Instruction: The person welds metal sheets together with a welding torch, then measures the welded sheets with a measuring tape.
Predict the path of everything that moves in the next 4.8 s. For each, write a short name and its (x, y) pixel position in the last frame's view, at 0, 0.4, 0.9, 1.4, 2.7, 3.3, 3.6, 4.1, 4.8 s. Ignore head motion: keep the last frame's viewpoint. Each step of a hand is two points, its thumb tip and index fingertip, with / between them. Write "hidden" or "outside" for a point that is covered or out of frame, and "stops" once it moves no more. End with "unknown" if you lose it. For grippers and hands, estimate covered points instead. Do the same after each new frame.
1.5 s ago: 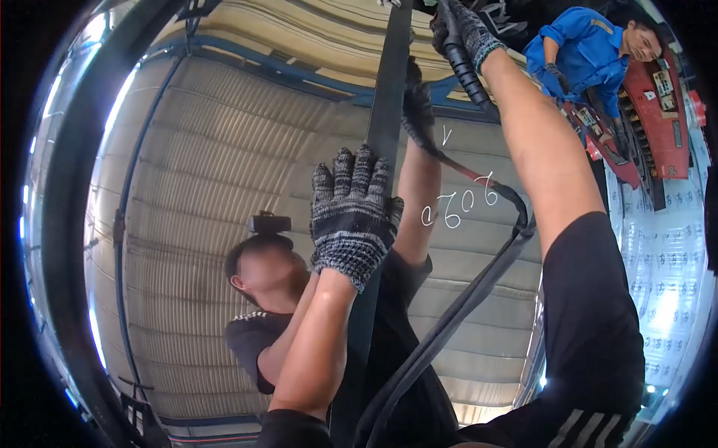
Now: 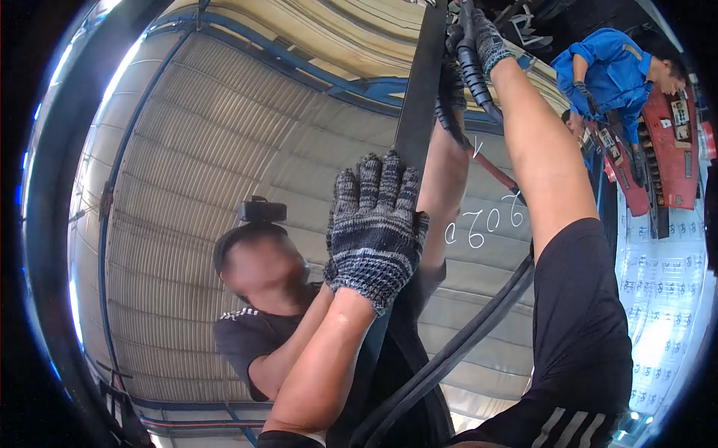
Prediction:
black torch with hose: (468, 36) (463, 38) (459, 38) (460, 39) (452, 65) (456, 80) (458, 86) (470, 100) (463, 101)
right hand: (466, 3)/(455, 18) (461, 5)/(452, 21) outside/(453, 17) outside/(452, 19) (452, 29)/(441, 46) (455, 42)/(443, 61) (461, 48)/(446, 66) (501, 53)/(461, 84) (482, 63)/(451, 86)

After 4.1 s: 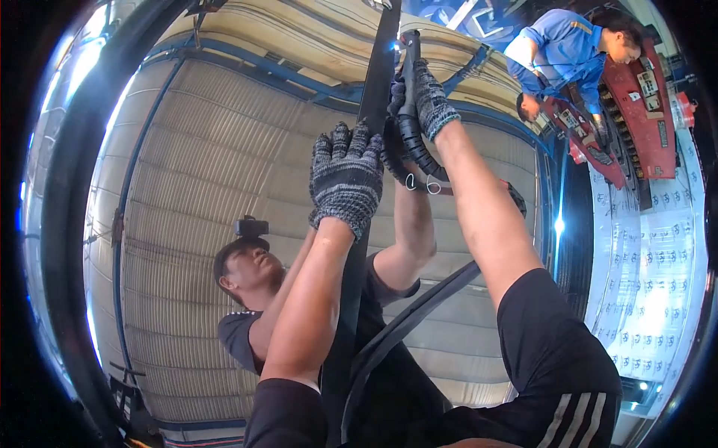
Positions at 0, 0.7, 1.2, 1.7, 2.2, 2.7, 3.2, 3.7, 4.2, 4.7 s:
black torch with hose: (409, 81) (406, 82) (409, 74) (411, 74) (419, 71) (421, 75) (423, 74) (431, 70) (439, 66) (437, 60)
left hand: (374, 161)/(374, 137) (372, 161)/(374, 138) (375, 162)/(379, 136) (378, 163)/(382, 136) (384, 166)/(387, 139) (387, 169)/(390, 140) (390, 170)/(391, 144) (394, 163)/(395, 138) (399, 160)/(397, 133) (398, 149)/(399, 122)
right hand: (423, 46)/(403, 72) (414, 56)/(397, 74) (417, 44)/(399, 65) (419, 53)/(405, 63) (426, 51)/(411, 67) (431, 59)/(413, 75) (434, 57)/(416, 77) (448, 48)/(421, 70) (467, 41)/(427, 66) (456, 39)/(424, 61)

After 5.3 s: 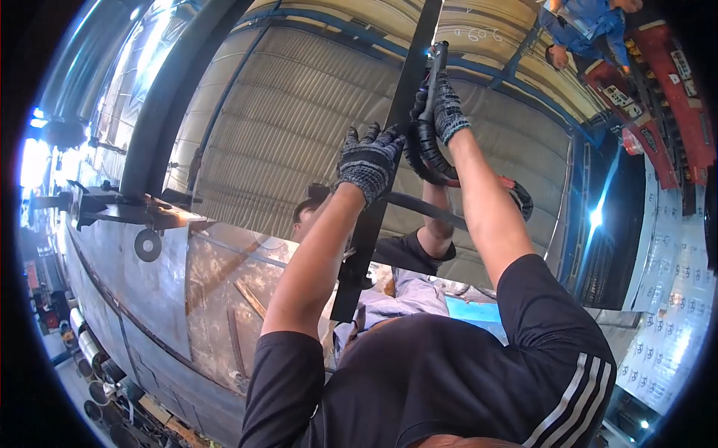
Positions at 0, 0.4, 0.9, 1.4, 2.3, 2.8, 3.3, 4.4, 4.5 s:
black torch with hose: (433, 83) (437, 85) (438, 85) (434, 99) (431, 125) (426, 138) (426, 144) (426, 169) (425, 170)
left hand: (390, 154)/(399, 136) (391, 158)/(401, 140) (388, 152)/(400, 135) (387, 159)/(400, 140) (395, 179)/(402, 151) (399, 187)/(403, 154) (398, 187)/(402, 154) (388, 244)/(387, 201) (383, 228)/(363, 185)
right hand: (440, 69)/(428, 82) (448, 73)/(430, 91) (449, 72)/(431, 90) (442, 89)/(425, 104) (439, 120)/(420, 137) (431, 134)/(412, 149) (436, 141)/(414, 155) (433, 173)/(412, 185) (432, 175)/(413, 189)

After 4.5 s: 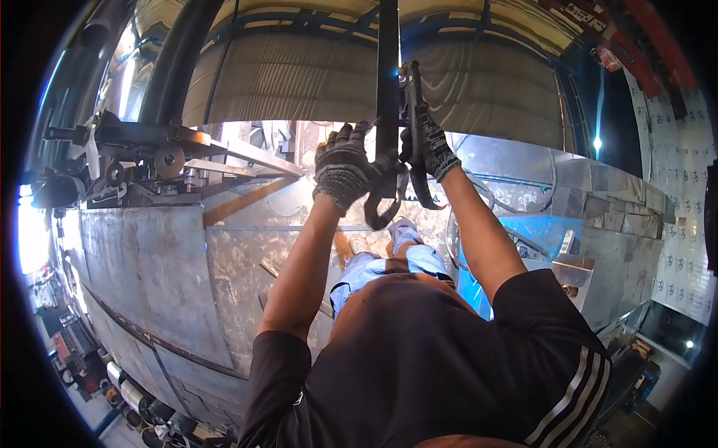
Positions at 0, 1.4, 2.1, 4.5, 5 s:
black torch with hose: (414, 101) (415, 111) (413, 121) (271, 220) (134, 332)
left hand: (389, 155)/(362, 123) (379, 268)/(385, 264) (317, 151)/(331, 158) (301, 205)/(298, 179) (172, 313)/(198, 298)
right hand: (422, 103)/(407, 120) (420, 111)/(410, 127) (423, 126)/(405, 139) (323, 247)/(312, 235) (238, 267)/(244, 276)

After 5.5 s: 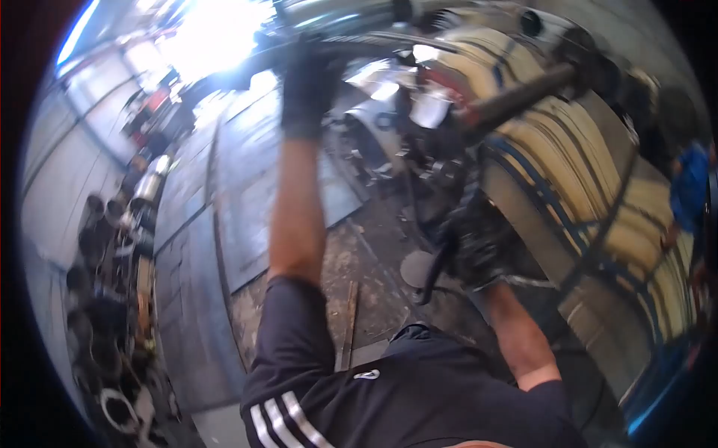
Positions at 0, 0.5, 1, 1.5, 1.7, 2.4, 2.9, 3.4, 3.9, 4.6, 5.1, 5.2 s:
black torch with hose: (264, 62) (305, 52) (320, 80) (396, 106) (390, 110) (514, 117) (514, 117) hidden hidden hidden hidden hidden
mirror-finish metal sheet piece: (645, 269) (645, 269) (645, 269) (645, 269) (645, 269) (645, 269) (660, 295) (690, 304) hidden hidden hidden hidden
long flat metal guide bar: (600, 230) (600, 230) (600, 230) (600, 230) (600, 230) (600, 230) (600, 230) (600, 230) (600, 230) (600, 230) (618, 210) (616, 204)
left hand: (344, 57)/(339, 47) (356, 34)/(352, 24) (358, 61)/(357, 58) (404, 126)/(403, 123) (405, 127)/(400, 116) (568, 271)/(567, 265) (594, 294)/(595, 285) (605, 287)/(607, 283) (661, 347)/(661, 337) (664, 347)/(659, 344) (601, 316)/(603, 301) (592, 321)/(595, 310)
right hand: (452, 236)/(447, 225) (446, 78)/(438, 91) (417, 118)/(413, 124) (408, 166)/(421, 156) (475, 245)/(481, 236) (588, 332)/(587, 326) (592, 334)/(593, 330) (635, 342)/(637, 336) (644, 381)/(650, 377) (642, 410)/(645, 410) unknown

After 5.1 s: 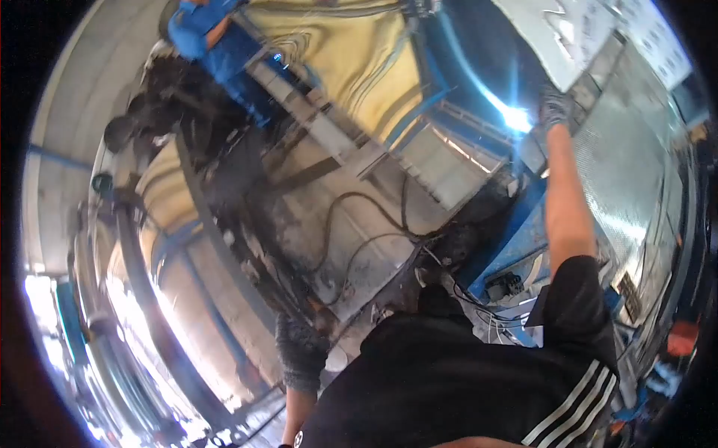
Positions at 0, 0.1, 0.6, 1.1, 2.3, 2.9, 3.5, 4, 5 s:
mirror-finish metal sheet piece: (409, 73) (425, 65) (424, 65) (433, 80) (357, 86) stops
long flat metal guide bar: (219, 246) (212, 254) (219, 251) (224, 258) (243, 284) (243, 284) (243, 284) (208, 310) (126, 356)
metal locking pliers: (294, 395) (294, 395) (294, 395) (294, 395) (295, 393) (299, 385) (326, 436) (346, 434) (376, 434)
left hand: (320, 324)/(304, 315) (325, 339)/(314, 330) (313, 339)/(305, 333) (299, 350)/(305, 343) (292, 409)/(283, 395) (298, 409)/(297, 405) (328, 436)/(332, 437) (351, 427)/(351, 426) (373, 437)/(379, 438)
right hand: (551, 92)/(550, 82) (548, 91)/(548, 85) (539, 125)/(544, 105) (502, 150)/(507, 131) (493, 197)/(477, 192) (344, 265)/(344, 270) (336, 351)/(326, 345) (278, 431)/(271, 424) (163, 440)/(166, 438)

